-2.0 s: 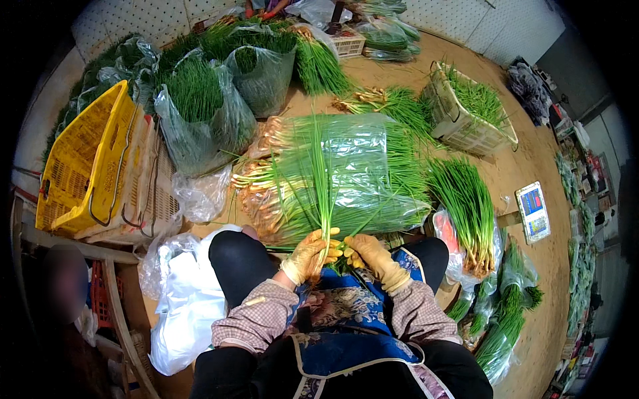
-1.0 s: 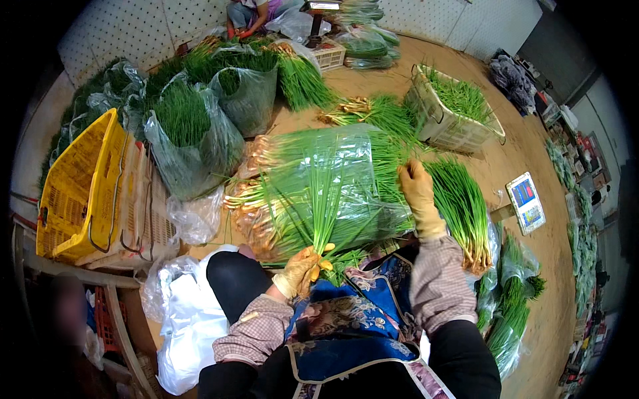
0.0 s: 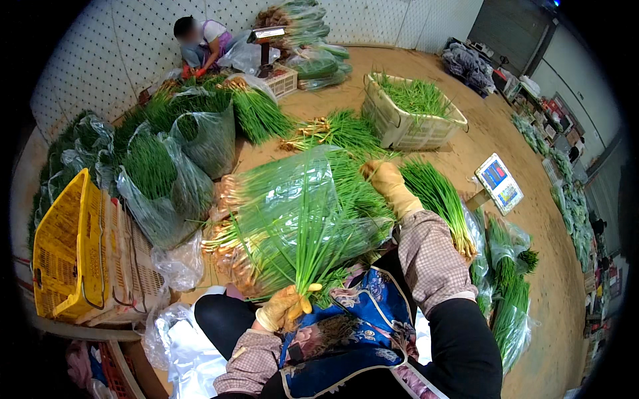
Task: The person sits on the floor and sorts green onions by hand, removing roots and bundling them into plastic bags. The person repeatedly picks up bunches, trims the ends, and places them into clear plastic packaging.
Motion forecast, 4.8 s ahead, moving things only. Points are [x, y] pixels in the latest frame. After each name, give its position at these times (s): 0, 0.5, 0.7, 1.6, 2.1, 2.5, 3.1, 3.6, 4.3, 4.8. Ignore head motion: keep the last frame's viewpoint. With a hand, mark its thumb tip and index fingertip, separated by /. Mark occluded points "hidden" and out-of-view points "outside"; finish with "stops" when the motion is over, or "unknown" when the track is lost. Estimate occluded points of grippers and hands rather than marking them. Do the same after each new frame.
small bunch of green onions: [308, 254] [315, 258] [316, 259] [266, 230] [459, 153] [444, 208] hidden hidden hidden hidden
left hand: [300, 296]/[313, 293] [302, 300]/[315, 293] [302, 302]/[316, 295] [282, 239]/[291, 223] [227, 189]/[233, 173] [250, 243]/[260, 239] [264, 280]/[257, 259] [281, 281]/[273, 268] [267, 262]/[260, 253] [299, 290]/[295, 281]
right hand: [369, 167]/[366, 167] [349, 179]/[337, 157] [343, 183]/[330, 169] [307, 262]/[307, 227] [465, 197]/[469, 180] [463, 244]/[465, 238] [327, 239]/[327, 219] [329, 236]/[330, 219] [322, 198]/[320, 179] [218, 259]/[215, 227]

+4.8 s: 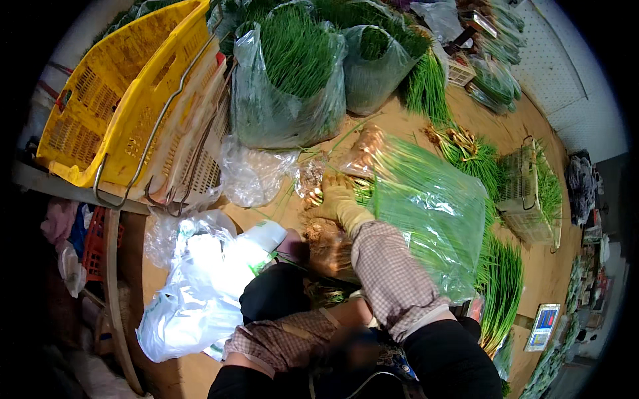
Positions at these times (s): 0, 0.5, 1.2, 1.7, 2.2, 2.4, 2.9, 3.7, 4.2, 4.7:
large clear plastic bag of green onions: [414, 209] [411, 193] [422, 191] [411, 230] stops
thick bunch of green onions: [364, 192] [367, 185] [358, 186] [388, 215] [413, 242] [414, 243] [439, 231] [385, 241] [388, 245] [380, 245]
left hand: [379, 312]/[378, 297] [381, 305]/[380, 290] [392, 304]/[394, 291] [412, 286]/[412, 271] [393, 270]/[396, 272] [393, 274]/[396, 271] [382, 267]/[387, 264] [375, 299]/[376, 287] [379, 291]/[378, 293] [365, 287]/[379, 288]
right hand: [311, 213]/[329, 173] [334, 181]/[339, 181] [326, 159]/[331, 156] unknown

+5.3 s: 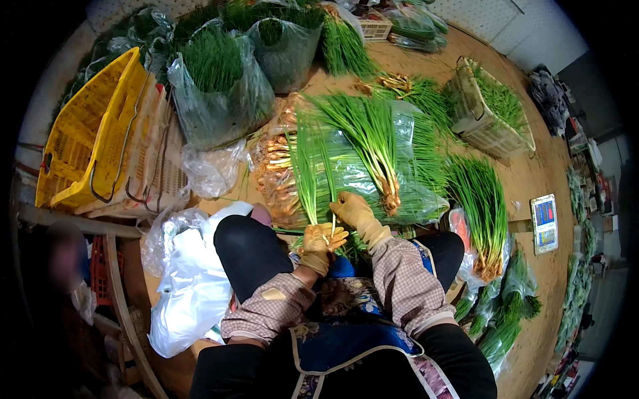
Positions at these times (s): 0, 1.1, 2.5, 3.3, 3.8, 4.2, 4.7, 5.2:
thick bunch of green onions: [312, 182] [317, 179] [310, 174] [327, 173] [321, 175] [327, 171] [331, 175] [327, 178]
left hand: [313, 221]/[332, 224] [329, 219]/[337, 217] [333, 212]/[341, 207] [335, 208]/[340, 210] [328, 210]/[329, 208] [324, 203]/[334, 208] [334, 205]/[353, 204] [340, 212]/[350, 212]
right hand: [330, 204]/[340, 204] [343, 179]/[349, 181] [373, 183]/[379, 183] [339, 192]/[346, 192] [366, 228]/[370, 228] [351, 203]/[351, 203] [450, 169]/[436, 164] [422, 184]/[411, 184]

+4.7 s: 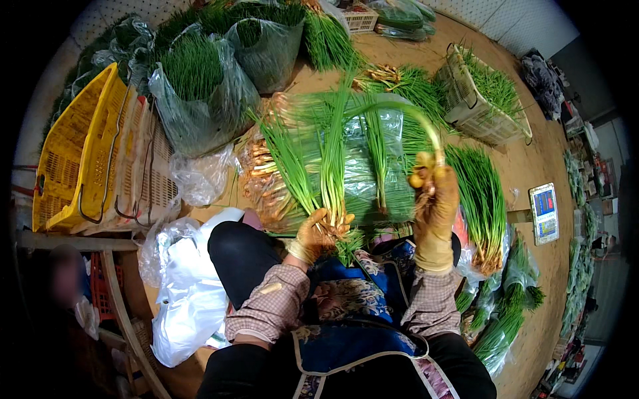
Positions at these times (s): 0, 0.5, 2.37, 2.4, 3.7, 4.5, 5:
thick bunch of green onions: [318, 178] [314, 180] [316, 178] [314, 179] [314, 179] [306, 171] [297, 177]
left hand: [322, 208]/[342, 206] [329, 214]/[340, 214] [316, 214]/[331, 214] [316, 214]/[331, 214] [320, 213]/[323, 212] [313, 215]/[316, 215] [295, 206]/[321, 206]
right hand: [440, 169]/[425, 163] [410, 187]/[399, 186] [348, 209]/[347, 218] [350, 218]/[351, 226] [368, 254]/[369, 252] [306, 179]/[310, 181] [346, 240]/[350, 244]

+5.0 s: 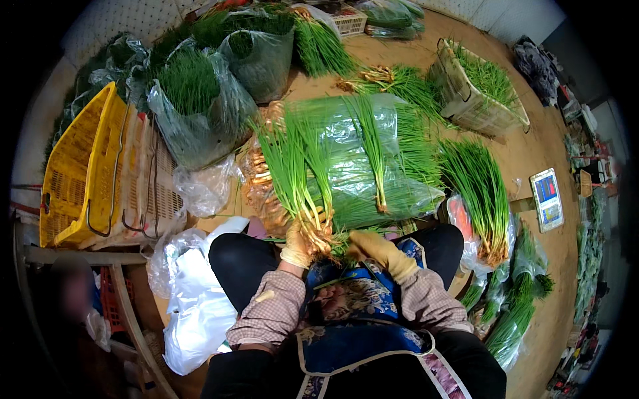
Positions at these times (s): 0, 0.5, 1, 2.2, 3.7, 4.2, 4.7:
thick bunch of green onions: [298, 182] [284, 189] [319, 162] [486, 189] hidden hidden hidden
thin bunch of green onions: [374, 157] [374, 157] [374, 157] [374, 157] [320, 192] [323, 191] [316, 197]
left hand: [298, 210]/[323, 209] [311, 217]/[328, 215] [359, 232]/[355, 207] [328, 243]/[328, 237] [335, 231]/[334, 225] [328, 229]/[331, 220] [334, 233]/[330, 226]
right hand: [350, 240]/[354, 245] [321, 247]/[324, 221] [348, 199]/[355, 172] [481, 207]/[486, 200] [327, 222]/[335, 219] [327, 227]/[326, 225] [331, 224]/[341, 219]

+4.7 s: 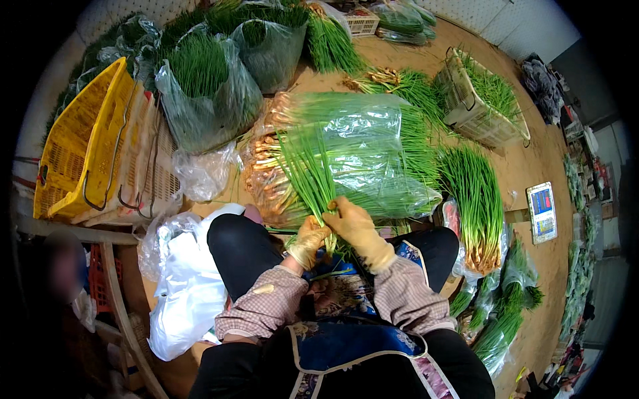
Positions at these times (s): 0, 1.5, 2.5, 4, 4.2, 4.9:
thin bunch of green onions: [316, 188] [299, 183] [475, 209] hidden hidden hidden
left hand: [330, 225]/[326, 218] [315, 211]/[324, 202] [299, 223]/[298, 210] [271, 181]/[270, 168] [265, 186]/[265, 173] [250, 158]/[254, 152]
right hand: [328, 215]/[339, 211] [371, 210]/[367, 212] [473, 244]/[485, 235] [350, 234]/[341, 216] stops

